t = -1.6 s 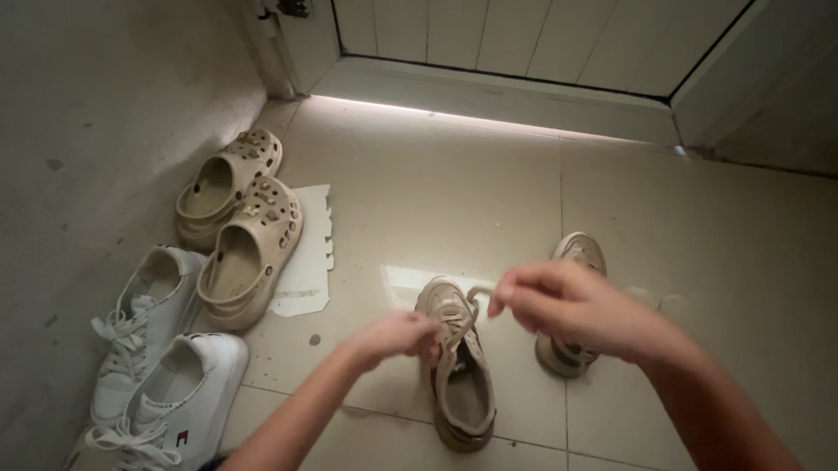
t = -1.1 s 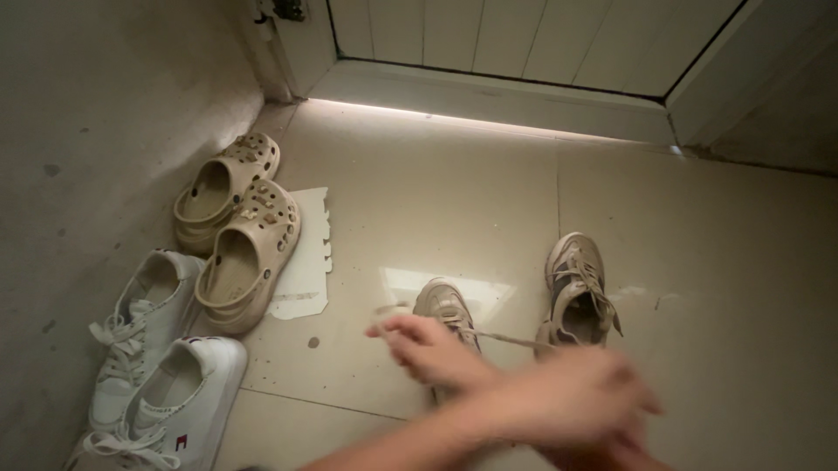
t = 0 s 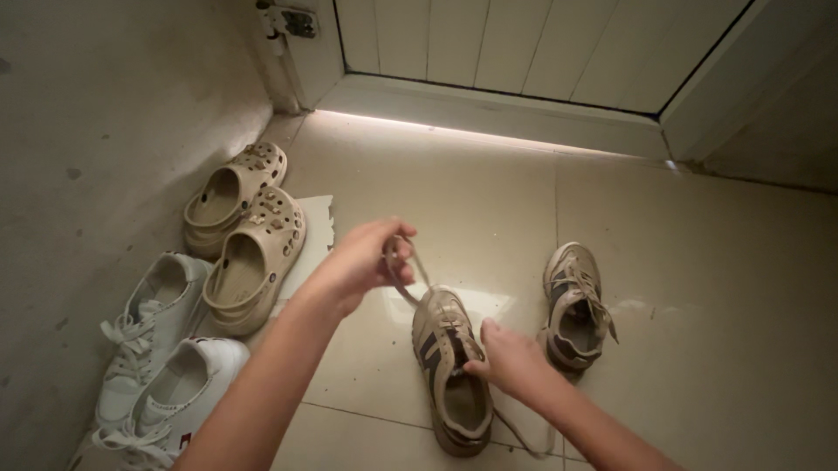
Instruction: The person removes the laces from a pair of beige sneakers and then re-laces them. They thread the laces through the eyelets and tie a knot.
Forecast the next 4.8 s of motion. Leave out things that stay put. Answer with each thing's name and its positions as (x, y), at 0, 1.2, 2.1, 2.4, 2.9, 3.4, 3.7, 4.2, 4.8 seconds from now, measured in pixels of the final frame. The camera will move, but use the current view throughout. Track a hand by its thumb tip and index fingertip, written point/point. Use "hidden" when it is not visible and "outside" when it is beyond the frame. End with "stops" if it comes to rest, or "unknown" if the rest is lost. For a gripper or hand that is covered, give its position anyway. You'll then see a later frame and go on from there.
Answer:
beige sneaker with dark stripes: (452, 370) (457, 329) (458, 340) (461, 341) stops
beige flat shoelace: (445, 314) (441, 298) (446, 279) (448, 282) (435, 296) (453, 289) stops
left hand: (398, 225)/(413, 239) (365, 216)/(388, 233) (459, 294)/(456, 294) (455, 290)/(441, 287) (431, 301)/(426, 298) (452, 295)/(447, 292) (451, 295)/(442, 294) (451, 294)/(444, 293) (457, 299)/(447, 299)
right hand: (466, 371)/(485, 344) (432, 318)/(426, 343) (451, 320)/(447, 292) (451, 320)/(450, 296) (452, 296)/(455, 290) (467, 304)/(469, 303) stops

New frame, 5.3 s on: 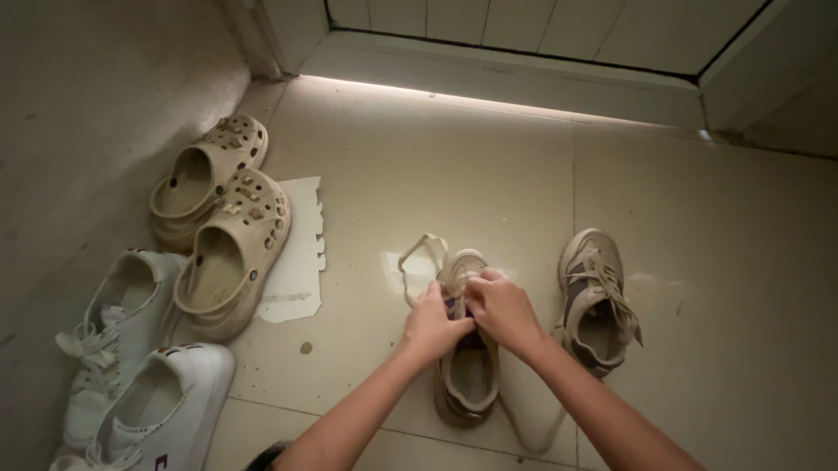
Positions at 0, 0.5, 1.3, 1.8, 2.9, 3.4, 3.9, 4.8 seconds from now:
beige flat shoelace: (461, 285) (470, 299) (493, 309) (481, 307) (471, 296) (478, 301) (483, 318) (502, 296)
left hand: (473, 320)/(442, 286) (459, 311)/(448, 284) (454, 306)/(450, 285) (468, 288)/(462, 280) (446, 278)/(453, 291) (461, 317)/(438, 291) (450, 323)/(439, 304) (491, 320)/(490, 302)
right hand: (468, 295)/(468, 294) (509, 315)/(507, 314) (670, 331)/(688, 359) (526, 319)/(533, 306) (497, 292)/(488, 294) (518, 309)/(502, 308) (531, 321)/(523, 332) (580, 285)/(592, 304)

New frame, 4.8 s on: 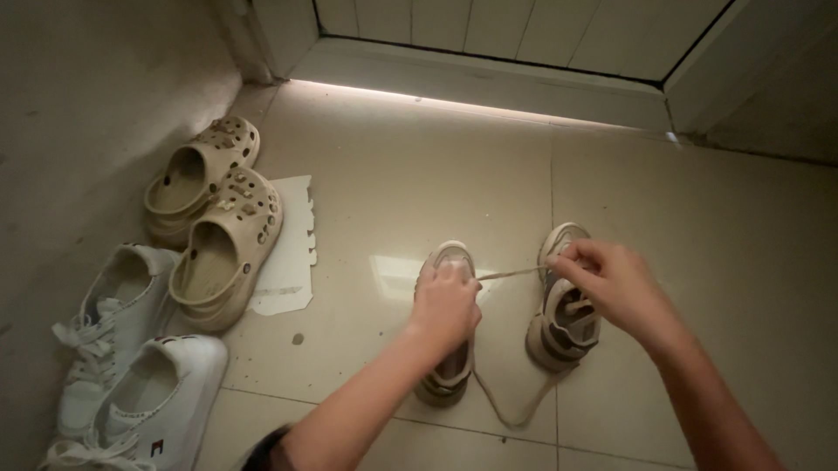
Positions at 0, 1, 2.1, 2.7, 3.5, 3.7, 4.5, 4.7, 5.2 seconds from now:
beige flat shoelace: (483, 277) (451, 277) (467, 291) (459, 290) (462, 284) (462, 283) (459, 283) (464, 285) (469, 293)
left hand: (474, 304)/(474, 287) (304, 197)/(316, 206) (452, 309)/(446, 299) (458, 307)/(451, 298) (459, 308)/(456, 297) (459, 308)/(456, 297) (459, 307)/(456, 299) (460, 305)/(454, 300) (451, 304)/(450, 288)
right hand: (552, 265)/(563, 283) (703, 222)/(704, 192) (745, 242)/(723, 230) (473, 300)/(479, 297) (479, 286)/(484, 287) (478, 284)/(482, 287) (467, 296)/(475, 297) (470, 295)/(481, 285) (459, 323)/(476, 321)

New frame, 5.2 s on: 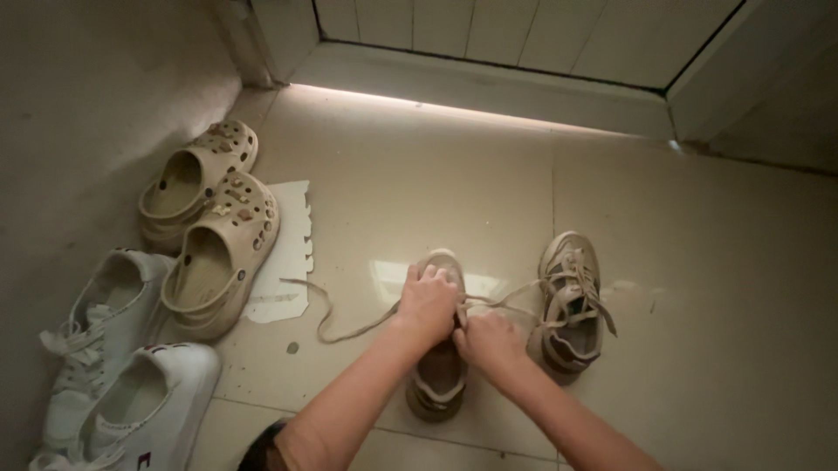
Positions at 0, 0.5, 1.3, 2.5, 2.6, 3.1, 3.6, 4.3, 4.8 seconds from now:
beige flat shoelace: (465, 301) (437, 302) (457, 300) (446, 301) (441, 302) (417, 303) (415, 306) (413, 310) (445, 293)
left hand: (447, 312)/(446, 296) (390, 304)/(387, 300) (439, 313)/(438, 301) (437, 307)/(432, 303) (426, 303)/(422, 303) (344, 301)/(341, 307) (305, 310)/(300, 315) (341, 382)/(336, 375) (435, 293)/(434, 286)
right hand: (455, 332)/(472, 329) (458, 325)/(475, 326) (480, 300)/(496, 302) (463, 337)/(477, 344) (465, 336)/(479, 343) (468, 335)/(483, 342) (470, 334)/(482, 339) (459, 343)/(485, 344) (460, 307)/(466, 296)

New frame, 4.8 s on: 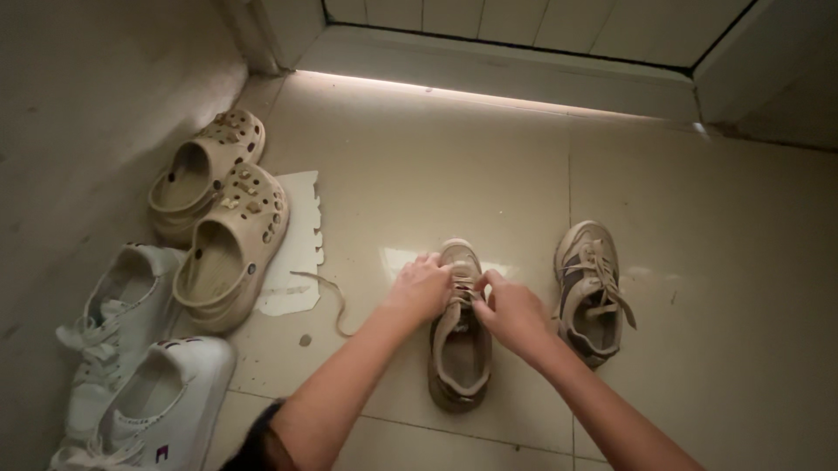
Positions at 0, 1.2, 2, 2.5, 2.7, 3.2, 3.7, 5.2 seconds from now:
beige sneaker with dark stripes: (460, 327) (451, 343) (451, 343) (449, 326) (448, 325) (451, 324) (450, 324) (449, 337)
beige flat shoelace: (458, 287) (431, 255) (424, 281) (416, 289) (420, 287) (433, 287) (434, 289) (461, 300)
left hand: (448, 287)/(447, 279) (400, 122)/(429, 151) (450, 231)/(447, 247) (402, 223)/(400, 214) (418, 271)/(417, 265) (433, 292)/(428, 288) (435, 297)/(433, 294) (443, 303)/(426, 293)
right hand: (475, 301)/(481, 291) (416, 257)/(386, 251) (452, 210)/(447, 252) (436, 314)/(437, 299) (439, 310)/(452, 309) (447, 304)/(445, 294) (445, 303)/(444, 292) (548, 279)/(547, 291)

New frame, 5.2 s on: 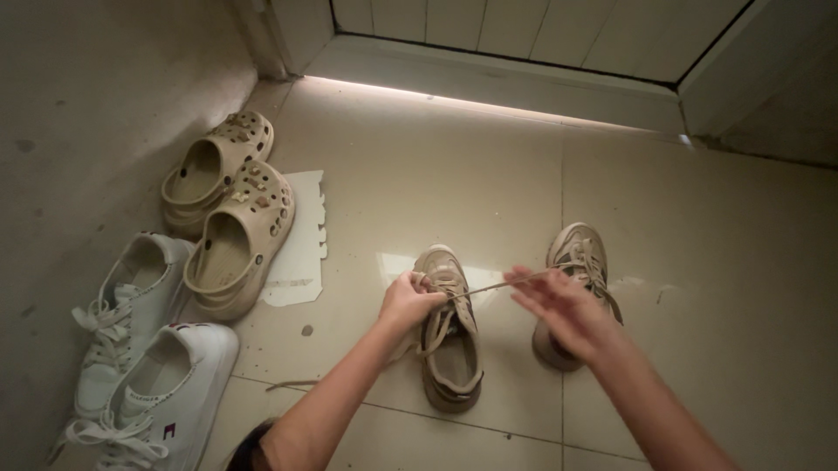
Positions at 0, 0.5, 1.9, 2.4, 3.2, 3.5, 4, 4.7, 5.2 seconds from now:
beige flat shoelace: (461, 293) (467, 299) (464, 308) (441, 293) (458, 303) (461, 306) (466, 306) (460, 301) (451, 300)
left hand: (443, 296)/(428, 287) (445, 298)/(426, 284) (438, 298)/(444, 296) (427, 301)/(432, 281) (449, 319)/(432, 314) (442, 315)/(436, 320) (459, 328)/(435, 328) (457, 321)/(450, 325) (432, 306)/(429, 323)
right hand: (544, 273)/(543, 285) (660, 248)/(656, 261) (546, 309)/(546, 303) (450, 304)/(457, 302) (472, 315)/(475, 316) (490, 320)/(493, 323) (495, 323)/(499, 328) (475, 324)/(483, 327) (475, 335)/(500, 339)

